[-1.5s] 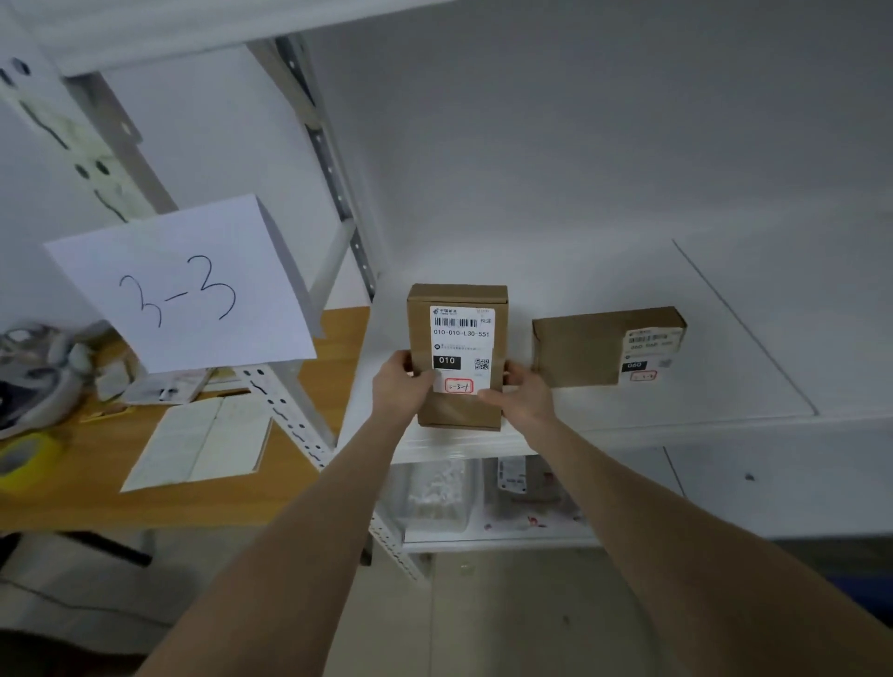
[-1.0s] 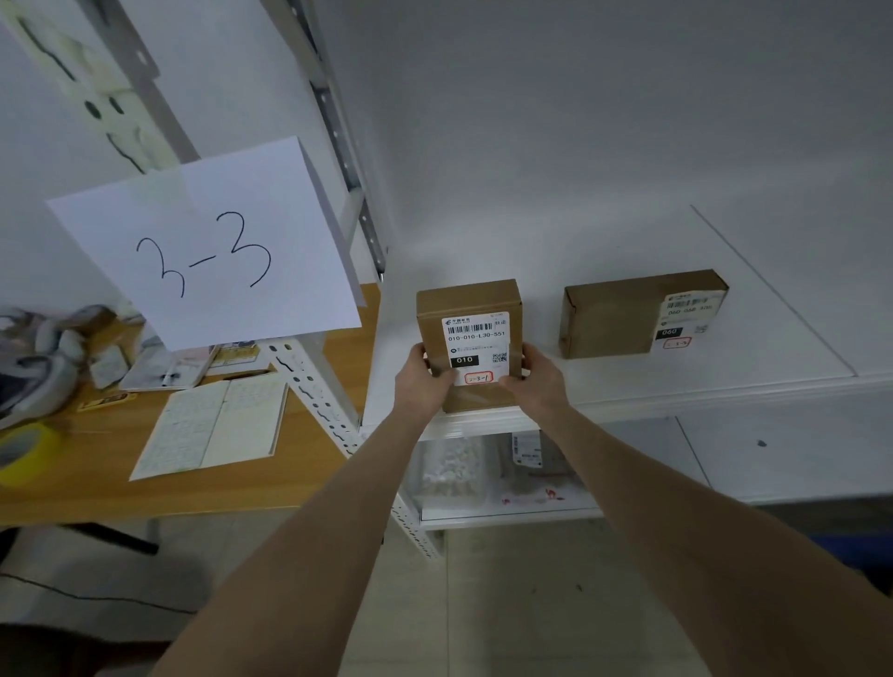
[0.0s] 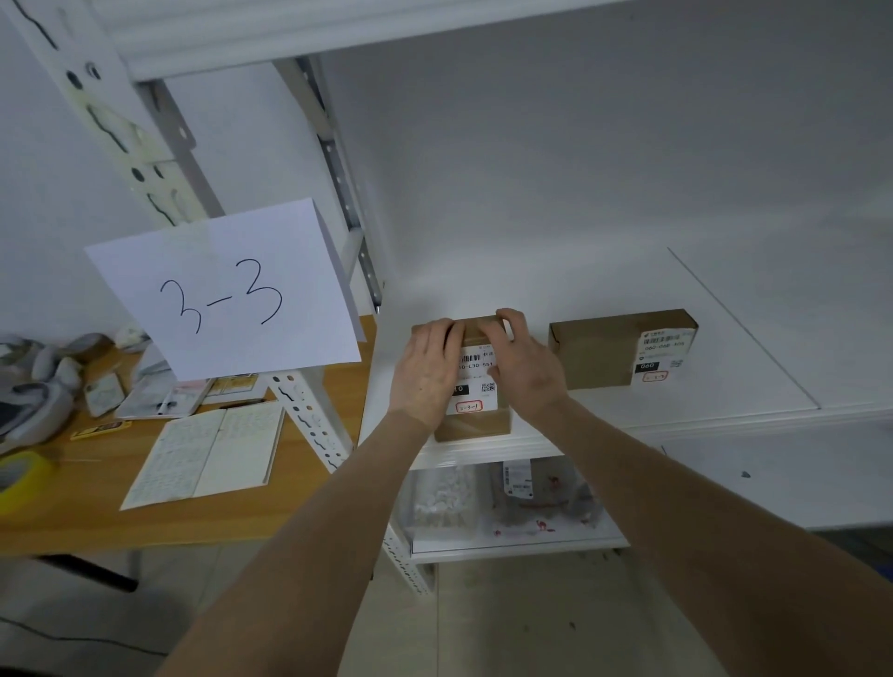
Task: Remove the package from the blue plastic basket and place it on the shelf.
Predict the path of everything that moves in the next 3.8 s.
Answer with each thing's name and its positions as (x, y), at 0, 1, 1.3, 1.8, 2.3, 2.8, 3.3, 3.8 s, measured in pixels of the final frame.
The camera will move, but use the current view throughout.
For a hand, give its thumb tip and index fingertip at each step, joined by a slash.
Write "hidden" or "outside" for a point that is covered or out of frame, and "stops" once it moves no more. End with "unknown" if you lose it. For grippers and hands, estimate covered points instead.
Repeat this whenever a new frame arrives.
flat cardboard box with white label: (472, 377) (462, 350) (462, 349) (463, 347) (445, 346) stops
left hand: (445, 363)/(453, 316) (440, 340)/(444, 291) (442, 338)/(445, 290) (445, 341)/(441, 285) (537, 368)/(556, 328) (795, 538)/(822, 491) outside outside
right hand: (496, 368)/(486, 323) (478, 342)/(474, 296) (479, 347)/(474, 298) (483, 357)/(484, 292) (587, 384)/(584, 330) (881, 586)/(874, 526) outside outside

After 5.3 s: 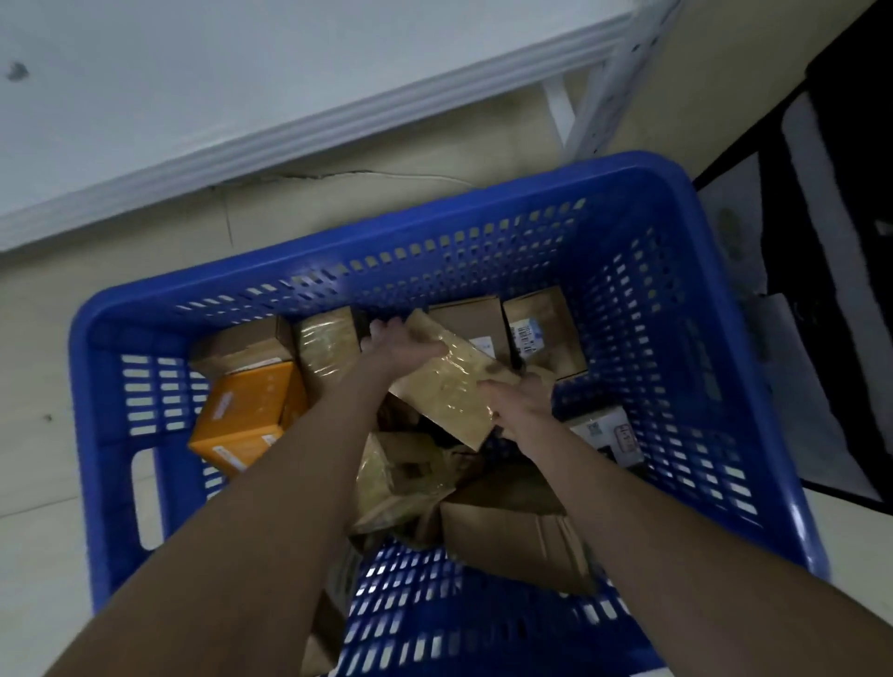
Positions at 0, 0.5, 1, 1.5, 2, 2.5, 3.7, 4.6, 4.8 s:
taped cardboard box with white 010 label: (449, 377) (372, 295) hidden hidden hidden hidden hidden hidden hidden
left hand: (448, 347)/(402, 319) (182, 181)/(196, 263) unknown
right hand: (474, 383)/(509, 381) (497, 254)/(540, 324) unknown

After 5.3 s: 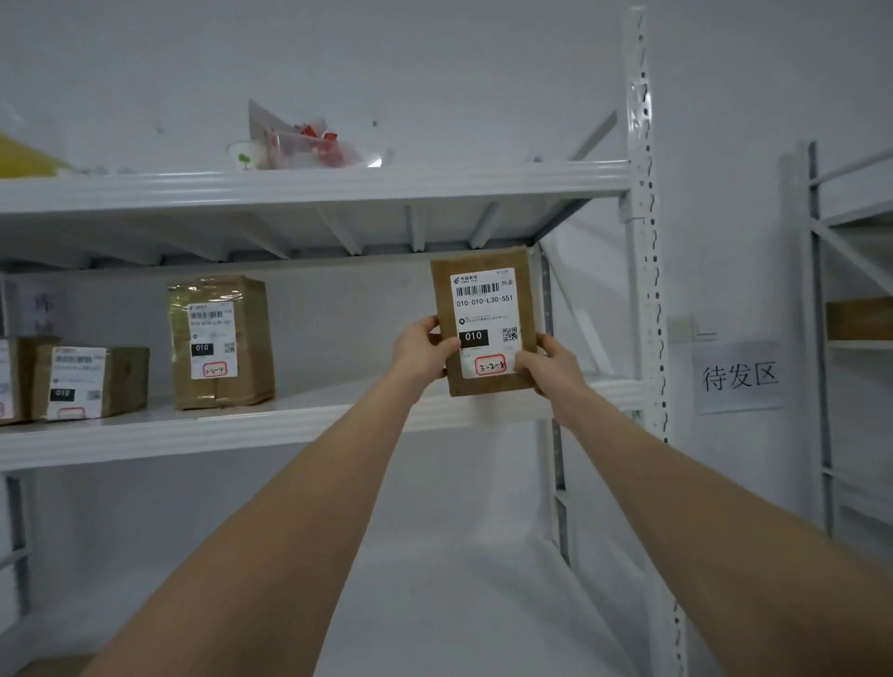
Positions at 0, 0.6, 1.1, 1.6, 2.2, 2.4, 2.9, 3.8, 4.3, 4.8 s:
taped cardboard box with white 010 label: (486, 321) (498, 335) (495, 337) (498, 337) (493, 338) (493, 338) (492, 337) (502, 385) stops
left hand: (455, 339)/(449, 320) (471, 356)/(474, 332) (476, 360)/(467, 341) (473, 315)/(480, 273) (471, 319)/(476, 282) (471, 321)/(476, 283) (470, 319)/(475, 277) (451, 559)/(455, 515) outside outside
right hand: (515, 364)/(520, 336) (526, 369)/(523, 345) (524, 367)/(527, 352) (507, 363)/(503, 324) (498, 365)/(497, 326) (496, 366)/(497, 326) (498, 369)/(498, 333) (492, 560)/(479, 510) outside outside

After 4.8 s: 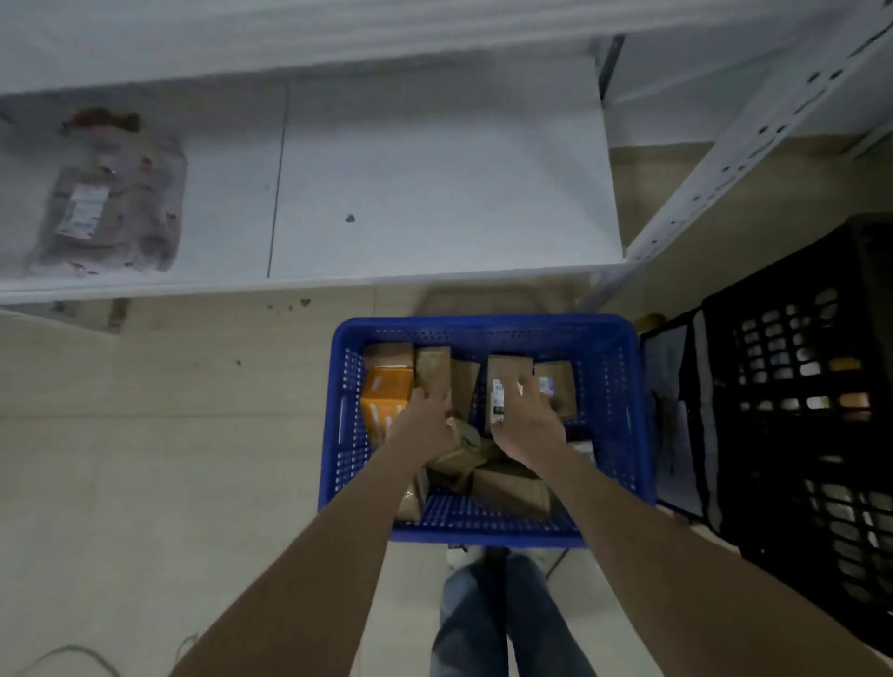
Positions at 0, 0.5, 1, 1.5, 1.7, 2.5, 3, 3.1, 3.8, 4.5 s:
small box with yellow label: (460, 447) (456, 445) (462, 450) (472, 352) (477, 276) outside hidden hidden hidden hidden
left hand: (446, 423)/(442, 394) (440, 427)/(441, 409) (453, 429)/(462, 430) (428, 346)/(422, 350) (431, 278)/(434, 296) unknown
right hand: (500, 421)/(500, 376) (455, 424)/(472, 444) (477, 413)/(470, 442) (487, 349)/(480, 350) (489, 289)/(478, 288) unknown

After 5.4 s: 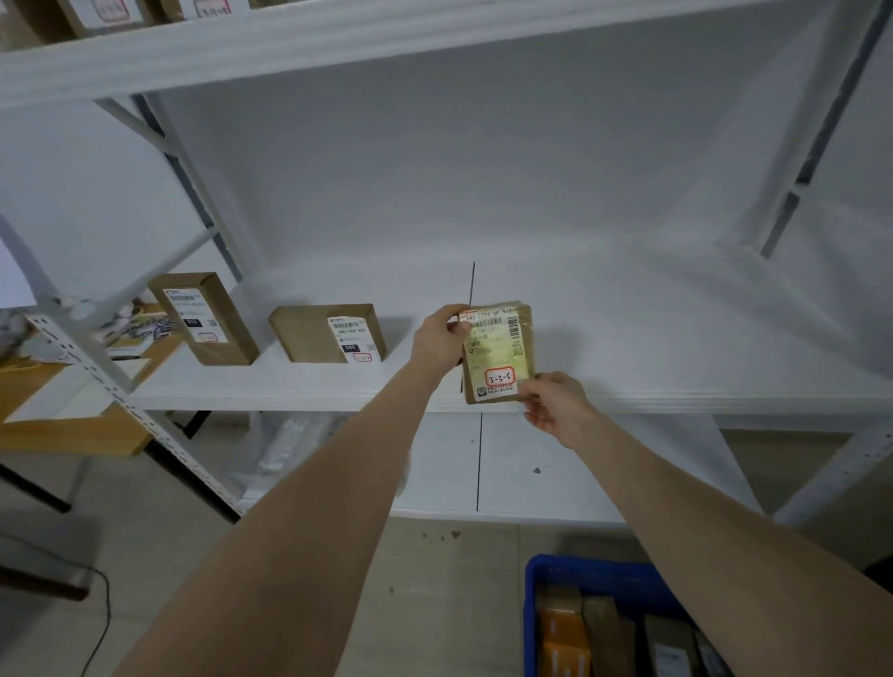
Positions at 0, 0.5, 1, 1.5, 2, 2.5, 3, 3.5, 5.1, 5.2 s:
small box with yellow label: (497, 352) (517, 338) (528, 345) (518, 350) (524, 347) (535, 335) (533, 318) (532, 314) hidden hidden
left hand: (460, 324)/(470, 312) (487, 318)/(493, 308) (510, 333)/(509, 319) (502, 351)/(495, 326) (503, 351)/(510, 331) (519, 341)/(525, 318) (520, 321)/(525, 302) (515, 323)/(522, 289) (622, 664)/(609, 635) (611, 657)/(602, 638)
right hand: (516, 393)/(527, 382) (533, 370)/(542, 364) (557, 375)/(555, 377) (533, 375)/(556, 355) (548, 351)/(534, 328) (559, 342)/(544, 323) (548, 326)/(541, 306) (547, 326)/(543, 289) (657, 662)/(654, 634) (644, 663)/(645, 645)

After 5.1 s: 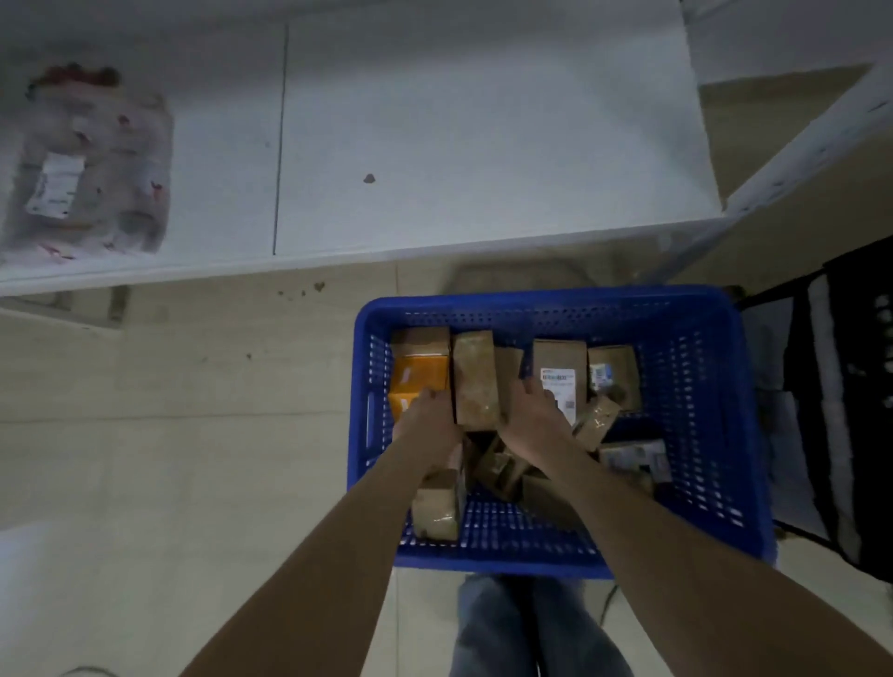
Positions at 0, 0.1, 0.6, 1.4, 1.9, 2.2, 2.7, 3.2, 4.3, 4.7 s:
long taped box with 060 label: (476, 378) (476, 378) (481, 379) (502, 379) (514, 355) (501, 270) outside hidden hidden hidden
left hand: (450, 429)/(445, 394) (450, 415)/(446, 392) (452, 379)/(456, 358) (480, 372)/(480, 369) (477, 338)/(463, 347) (351, 154)/(376, 249) unknown
right hand: (500, 418)/(507, 384) (494, 414)/(504, 390) (499, 397)/(508, 381) (494, 389)/(515, 383) (514, 394)/(537, 360) (538, 381)/(627, 238) (772, 95)/(804, 115) unknown

